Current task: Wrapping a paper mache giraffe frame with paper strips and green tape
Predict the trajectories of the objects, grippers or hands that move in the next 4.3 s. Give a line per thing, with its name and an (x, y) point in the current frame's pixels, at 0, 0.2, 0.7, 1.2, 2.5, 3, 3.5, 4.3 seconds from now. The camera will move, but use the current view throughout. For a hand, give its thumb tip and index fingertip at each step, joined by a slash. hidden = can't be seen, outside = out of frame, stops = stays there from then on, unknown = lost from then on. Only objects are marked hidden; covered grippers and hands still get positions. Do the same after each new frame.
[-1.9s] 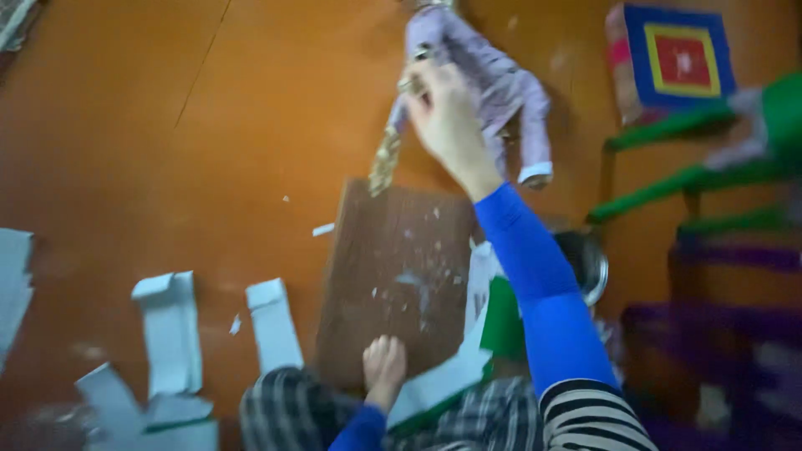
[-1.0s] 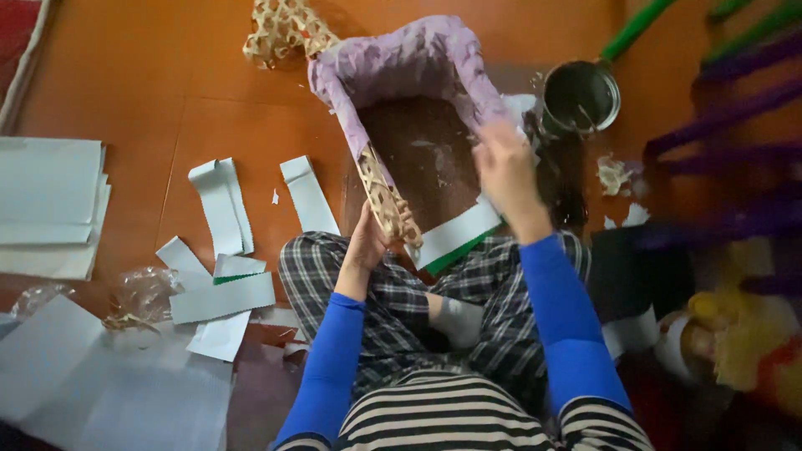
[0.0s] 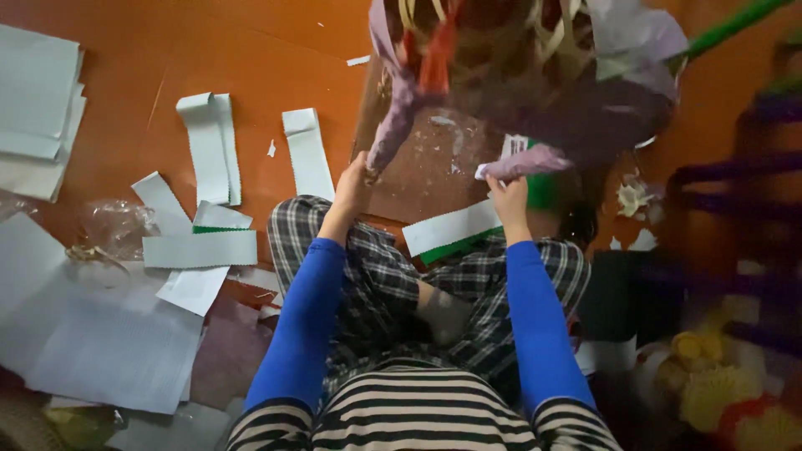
woven giraffe frame wrapped in lilac paper: (520, 63) (517, 73) (500, 81) (519, 90) (541, 96) (521, 70) (492, 68) (509, 66)
left hand: (382, 181)/(376, 160) (383, 183)/(374, 155) (388, 177)/(375, 166) (402, 183)/(387, 172) (438, 49)/(439, 21) (362, 185)/(346, 159) (371, 185)/(364, 164) (377, 195)/(369, 180)
right hand: (485, 177)/(494, 170) (484, 174)/(498, 168) (529, 193)/(542, 187) (502, 199)/(514, 200) (517, 143)/(520, 137) (523, 206)/(559, 178) (518, 159)/(553, 145) (513, 165)/(539, 155)

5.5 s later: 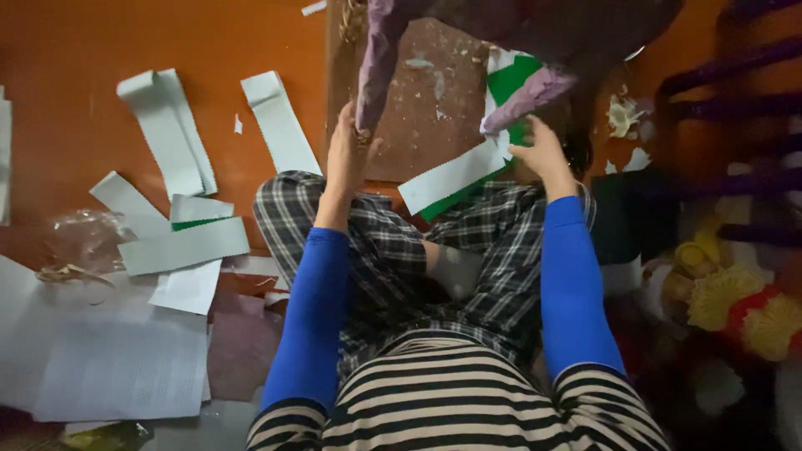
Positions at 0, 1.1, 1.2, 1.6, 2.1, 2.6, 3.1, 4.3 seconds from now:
woven giraffe frame wrapped in lilac paper: (501, 19) outside stops
red plastic ribbon: hidden hidden hidden hidden (250, 317) (383, 230) outside outside
left hand: (381, 140)/(349, 99) (211, 344)/(207, 340) (232, 330)/(233, 328) (265, 284)/(263, 285) (233, 260)/(219, 254) (384, 169)/(377, 153) outside outside
right hand: (506, 149)/(524, 109) (516, 148)/(516, 144) (513, 150)/(513, 161) (509, 155)/(507, 143) (434, 166)/(429, 167) (383, 173)/(387, 153) outside outside

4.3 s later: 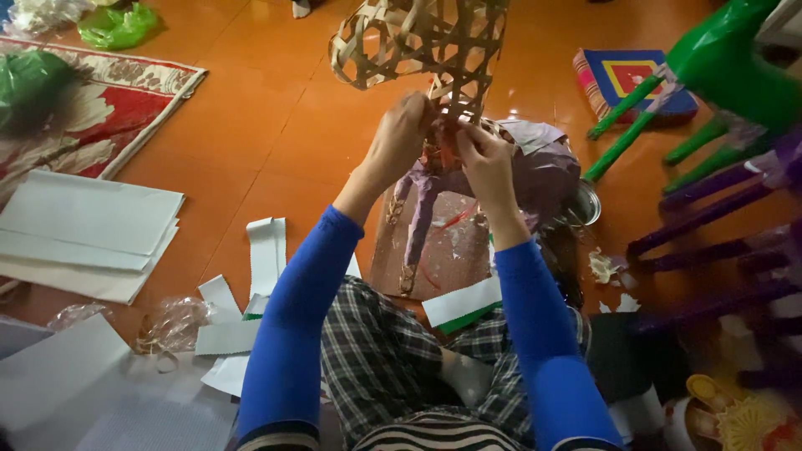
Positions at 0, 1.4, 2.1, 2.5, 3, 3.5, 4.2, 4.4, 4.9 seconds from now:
red plastic ribbon: (447, 144) (424, 176) (426, 181) (420, 188) (432, 184) (436, 182) (448, 182) (464, 182) (467, 196)
left hand: (430, 117)/(427, 117) (444, 141)/(444, 129) (439, 127)/(448, 118) (450, 126)/(456, 112) (454, 127)/(454, 123) (448, 121)/(456, 109) (439, 108)/(444, 100) (437, 130)/(438, 126) (454, 133)/(453, 128)
right hand: (457, 133)/(453, 123) (461, 142)/(464, 145) (458, 127)/(442, 113) (456, 133)/(454, 117) (456, 127)/(464, 118) (461, 121)/(469, 117) (463, 123)/(466, 120) (464, 131)/(462, 127) (460, 141)/(459, 135)

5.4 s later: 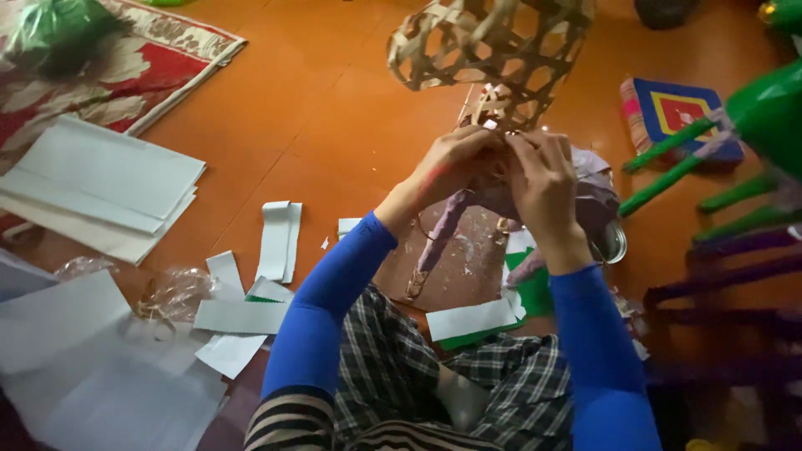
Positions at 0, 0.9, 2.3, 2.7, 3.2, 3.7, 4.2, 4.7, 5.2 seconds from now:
red plastic ribbon: (436, 175) (443, 213) (441, 151) (426, 187) (447, 173) (564, 159) (483, 138) (490, 216) (510, 211)
left hand: (503, 165)/(507, 145) (505, 153)/(508, 139) (489, 144)/(490, 150) (491, 143)/(487, 138) (505, 148)/(499, 143) (500, 150)/(502, 143) (484, 139)/(480, 81) (482, 148)/(488, 130) (501, 155)/(494, 133)
right hand: (514, 151)/(508, 143) (515, 146)/(495, 123) (512, 142)/(502, 160) (490, 145)/(497, 136) (494, 163)/(494, 165) (509, 153)/(502, 137) (502, 138)/(495, 128) (494, 135)/(491, 134) (506, 131)/(499, 117)

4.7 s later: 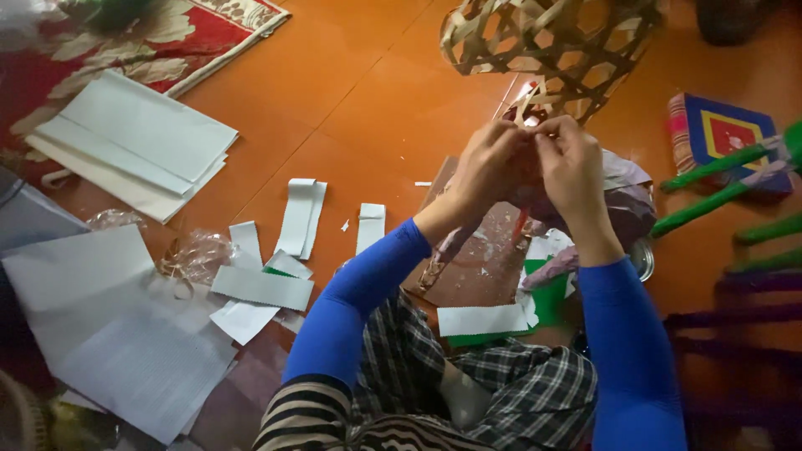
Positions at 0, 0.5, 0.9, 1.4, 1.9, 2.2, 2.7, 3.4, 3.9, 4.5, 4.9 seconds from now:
woven giraffe frame wrapped in lilac paper: (564, 194) (564, 194) (564, 194) (550, 208) (558, 188) (558, 175) (571, 173) (565, 194) stops
red plastic ribbon: (521, 219) (543, 217) (562, 214) (536, 176) (511, 139) (498, 139) (508, 150) (506, 149) (340, 223) hidden hidden
red-handled scissors: (584, 450) (584, 450) (584, 450) (584, 450) (584, 450) (578, 439) (595, 321) (537, 187) (630, 365) outside outside
left hand: (522, 149)/(531, 130) (542, 158)/(538, 134) (543, 164)/(533, 146) (493, 166)/(497, 161) (508, 146)/(518, 147) (487, 145)/(499, 138) (491, 152)/(494, 154) (494, 166)/(497, 160) (332, 205)/(333, 204) (253, 422)/(244, 421) (390, 279)/(389, 265)
right hand: (538, 136)/(535, 134) (552, 133)/(547, 117) (571, 113)/(583, 117) (438, 285)/(450, 262) (609, 414)/(611, 399) outside/(599, 431) (575, 342)/(568, 324) (562, 192)/(506, 201) (611, 368)/(608, 375) outside (535, 306)/(549, 298)

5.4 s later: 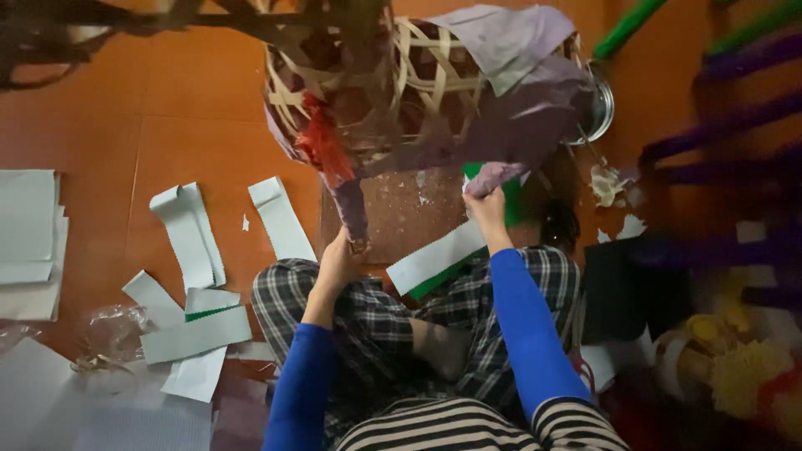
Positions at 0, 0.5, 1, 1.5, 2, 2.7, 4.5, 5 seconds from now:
woven giraffe frame wrapped in lilac paper: (432, 100) (366, 76) (311, 101) stops
left hand: (372, 250)/(356, 233) (216, 200)/(192, 184) (295, 242)/(287, 229) (349, 267)/(346, 261) (393, 303)/(384, 304) (427, 322)/(415, 323) (437, 319)/(426, 319) (439, 316)/(429, 313)
right hand: (459, 196)/(477, 183) (386, 241)/(385, 238) (410, 235)/(404, 221) (466, 275)/(462, 280) (525, 267)/(525, 273) (575, 273)/(589, 278) unknown

